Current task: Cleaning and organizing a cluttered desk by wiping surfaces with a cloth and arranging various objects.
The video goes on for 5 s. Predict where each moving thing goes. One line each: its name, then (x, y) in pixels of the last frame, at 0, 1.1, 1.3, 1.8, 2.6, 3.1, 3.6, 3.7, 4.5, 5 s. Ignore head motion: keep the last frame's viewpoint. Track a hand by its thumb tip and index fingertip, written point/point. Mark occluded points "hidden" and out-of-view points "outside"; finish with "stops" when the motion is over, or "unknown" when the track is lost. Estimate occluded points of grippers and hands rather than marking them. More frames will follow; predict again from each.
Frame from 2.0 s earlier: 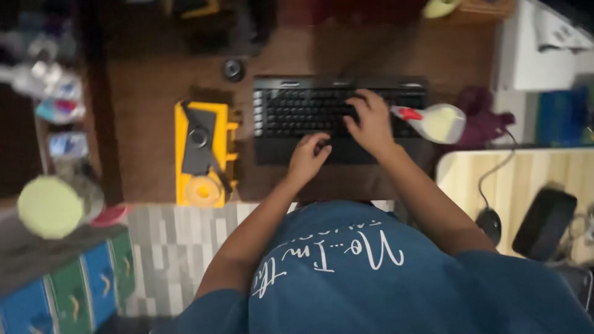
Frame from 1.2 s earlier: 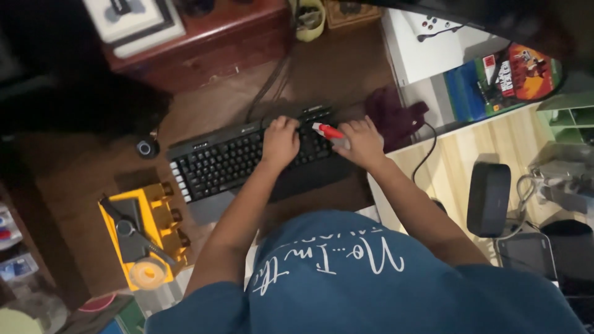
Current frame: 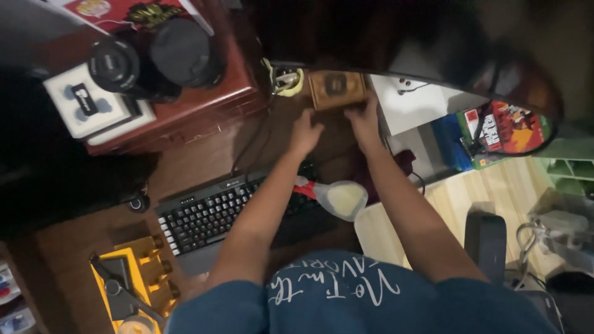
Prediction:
spray bottle with red and white trigger: (336, 197) (336, 197) (336, 197) (336, 197) (336, 197) (336, 197) (358, 191) (356, 192) (347, 191) (347, 189)
maroon cloth: (394, 169) (394, 169) (394, 169) (394, 169) (394, 169) (394, 169) (394, 169) (413, 184) (389, 165) (375, 181)
carved wooden box: (338, 89) (340, 149) (339, 147) (339, 153) (515, 228) (515, 222) (472, 227) stops
pale yellow mug with small items: (287, 81) (301, 87) (305, 95) (314, 108) (433, 229) (456, 238) (428, 243) stops
left hand: (320, 124)/(312, 108) (309, 112)/(297, 94) (306, 112)/(303, 101) (314, 133)/(310, 125) (434, 262)/(432, 252) (456, 271)/(469, 259) (360, 227)/(342, 210) (355, 223)/(336, 205) (334, 194)/(324, 186) (324, 194)/(328, 182)
right hand: (348, 111)/(365, 87) (363, 162)/(371, 144) (362, 151)/(369, 137) (358, 144)/(367, 134) (516, 241)/(503, 234) (520, 239)/(529, 240) (462, 209)/(465, 194) (441, 210)/(441, 188) (408, 144)/(405, 129) (349, 212)/(339, 196)

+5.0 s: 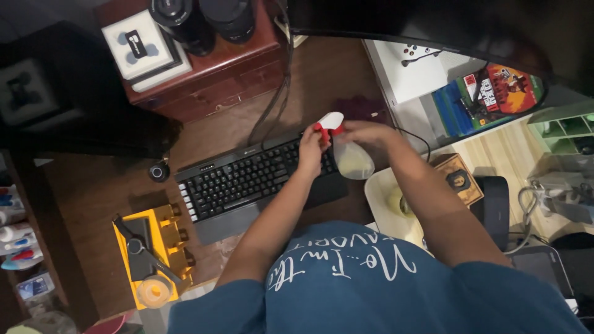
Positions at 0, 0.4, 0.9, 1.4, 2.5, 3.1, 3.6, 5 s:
spray bottle with red and white trigger: (345, 150) (328, 135) (316, 142) (309, 139) (288, 158) (289, 159) (302, 156) (288, 142)
maroon cloth: (360, 111) (360, 111) (364, 103) (373, 81) (323, 31) (322, 72) (364, 86) (343, 2)
left hand: (318, 134)/(322, 124) (335, 115)/(310, 97) (331, 118)/(326, 112) (327, 113)/(321, 103) (304, 112)/(296, 97) (307, 119)/(299, 100) (324, 128)/(314, 109) (328, 95)/(314, 80)
right hand: (339, 141)/(332, 133) (329, 123)/(326, 112) (350, 116)/(360, 93) (369, 91)/(382, 71) (311, 48)/(313, 24) (324, 81)/(314, 75) (350, 101)/(349, 80) (341, 6)/(348, 3)

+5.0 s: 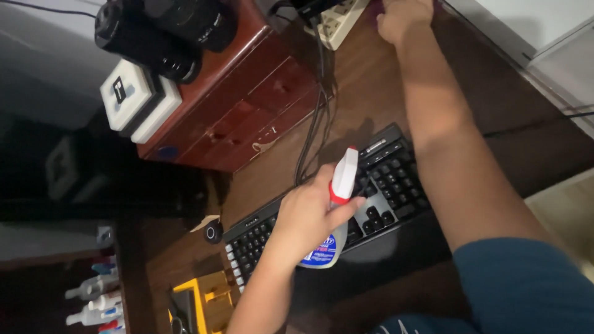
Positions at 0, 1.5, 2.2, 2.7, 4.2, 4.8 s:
spray bottle with red and white trigger: (329, 223) (325, 251) (321, 262) (315, 237) (320, 234) (333, 262)
maroon cloth: (379, 9) (345, 83) (396, 96) (335, 92) (388, 49) (460, 121)
left hand: (365, 204)/(339, 171) (355, 221)/(328, 189) (346, 233)/(318, 210) (337, 215)/(311, 193) (345, 217)/(327, 189) (358, 237)/(340, 210)
right hand: (378, 15)/(388, 5) (341, 96)/(329, 85) (394, 110)/(378, 91) (347, 106)/(333, 99) (393, 65)/(381, 51) (427, 139)/(443, 120)

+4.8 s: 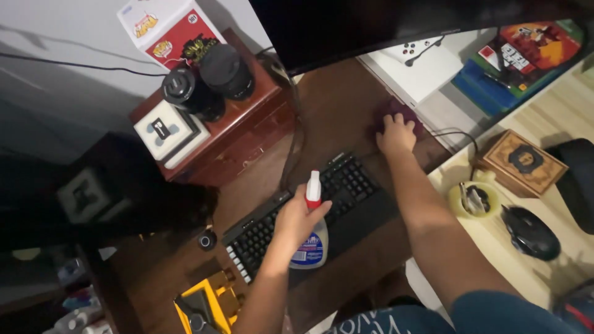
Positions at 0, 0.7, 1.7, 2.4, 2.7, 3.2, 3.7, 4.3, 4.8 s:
spray bottle with red and white trigger: (311, 230) (322, 246) outside outside (372, 332) (386, 324) (405, 317) (358, 270) (306, 241)
maroon cloth: (397, 121) (398, 143) (402, 221) (415, 209) (422, 252) (433, 273) (486, 301) (403, 234) (334, 159)
pale yellow mug with small items: (474, 199) (474, 199) (474, 199) (474, 199) (474, 199) (474, 199) (474, 199) (397, 198) (321, 128)
left hand: (328, 205)/(312, 189) (335, 218)/(315, 204) (376, 306)/(354, 287) (381, 310)/(356, 281) (382, 308)/(359, 280) (397, 315)/(373, 283) (419, 312)/(395, 275) (371, 262)/(344, 234) (317, 232)/(292, 214)
right hand: (376, 137)/(385, 122) (391, 156)/(385, 144) (408, 240)/(406, 233) (421, 222)/(415, 206) (428, 275)/(423, 260) (446, 291)/(438, 278) (486, 295)/(523, 279) (397, 216)/(412, 206) (329, 143)/(332, 128)

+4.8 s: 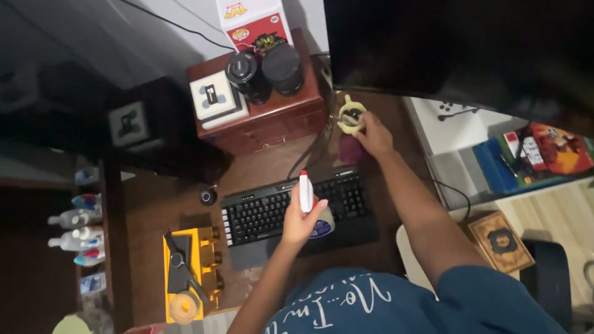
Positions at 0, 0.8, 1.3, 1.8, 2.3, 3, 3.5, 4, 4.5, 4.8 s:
spray bottle with red and white trigger: (314, 206) (317, 208) (282, 216) (234, 284) (222, 306) (239, 304) stops
maroon cloth: (353, 148) (346, 117) (258, 235) outside outside outside outside outside outside outside
pale yellow mug with small items: (352, 117) (359, 106) stops
yellow plastic case: (189, 274) (189, 274) (189, 274) (189, 274) (189, 274) (179, 261) (173, 266) (175, 254) (256, 230) (325, 201)
black wristwatch: (176, 260) (176, 260) (176, 260) (176, 260) (176, 260) (176, 260) (172, 250) (191, 232) (285, 208) (349, 182)
flat black phone: (179, 265) (179, 265) (179, 265) (179, 265) (179, 265) (179, 265) (173, 255) (187, 238) (275, 212) (338, 184)
large thin tape roll: (184, 307) (184, 307) (184, 307) (184, 307) (184, 307) (184, 307) (170, 306) (148, 304) (216, 273) (288, 229)
small clear tape roll: (184, 307) (184, 307) (184, 307) (184, 307) (184, 307) (184, 307) (177, 302) (161, 291) (228, 250) (286, 210)
left hand: (325, 203)/(307, 180) (325, 199)/(305, 180) (283, 222)/(260, 205) (221, 295)/(189, 296) (200, 323)/(172, 326) outside outside/(153, 316) (132, 327)/(137, 305) (210, 284)/(206, 256) (283, 231)/(281, 211)
right hand: (354, 133)/(362, 120) (365, 116)/(374, 105) (309, 195)/(310, 192) (257, 257)/(258, 249) (217, 266)/(215, 257) (173, 234)/(177, 219) (181, 237)/(183, 232) (214, 233)/(211, 230) (318, 223)/(313, 213) (383, 202)/(375, 197)

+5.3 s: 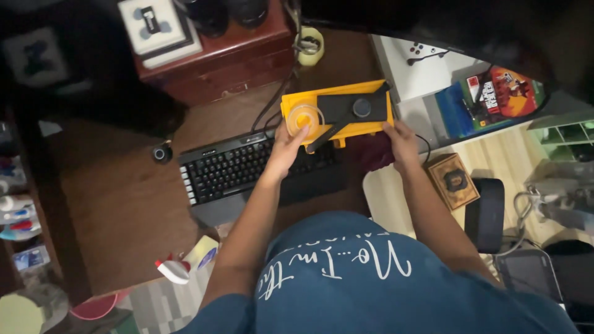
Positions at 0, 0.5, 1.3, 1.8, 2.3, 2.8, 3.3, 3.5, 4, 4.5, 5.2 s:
maroon cloth: (373, 152) (360, 148) (334, 133) (334, 133) (334, 133) (334, 133) (334, 133) (334, 133) (369, 143) (279, 143) (284, 126)
yellow plastic case: (338, 114) (325, 127) (311, 121) (304, 119) (318, 108) (318, 108) (318, 108) (318, 108) (314, 124) (321, 132) (323, 126)
black wristwatch: (361, 108) (347, 119) (332, 112) (322, 111) (325, 106) (252, 154) (241, 145) (249, 155) stops
flat black phone: (352, 108) (337, 120) (321, 116) (310, 112) (310, 105) (237, 144) (232, 132) (235, 147) stops
large thin tape roll: (304, 121) (296, 135) (265, 123) (233, 117) stops
small clear tape roll: (303, 121) (295, 140) (286, 138) (285, 136) (283, 129) (242, 164) (237, 174) (239, 179) (225, 200) stops
left hand: (306, 126)/(305, 112) (300, 144)/(294, 133) (289, 141)/(261, 109) (253, 123)/(227, 109) (294, 144)/(280, 115) (259, 168)/(236, 156) (256, 173)/(235, 167) (270, 164)/(253, 157) (282, 139)/(274, 145) (293, 150)/(291, 148) (275, 141)/(272, 142)
right hand: (386, 123)/(382, 121) (371, 132)/(368, 129) (352, 127)/(347, 93) (329, 131)/(316, 102) (337, 124)/(328, 94) (270, 165)/(269, 133) (257, 152)/(256, 124) (295, 165)/(294, 160) (380, 148)/(389, 138) (297, 157)/(298, 126) (293, 153)/(287, 127)

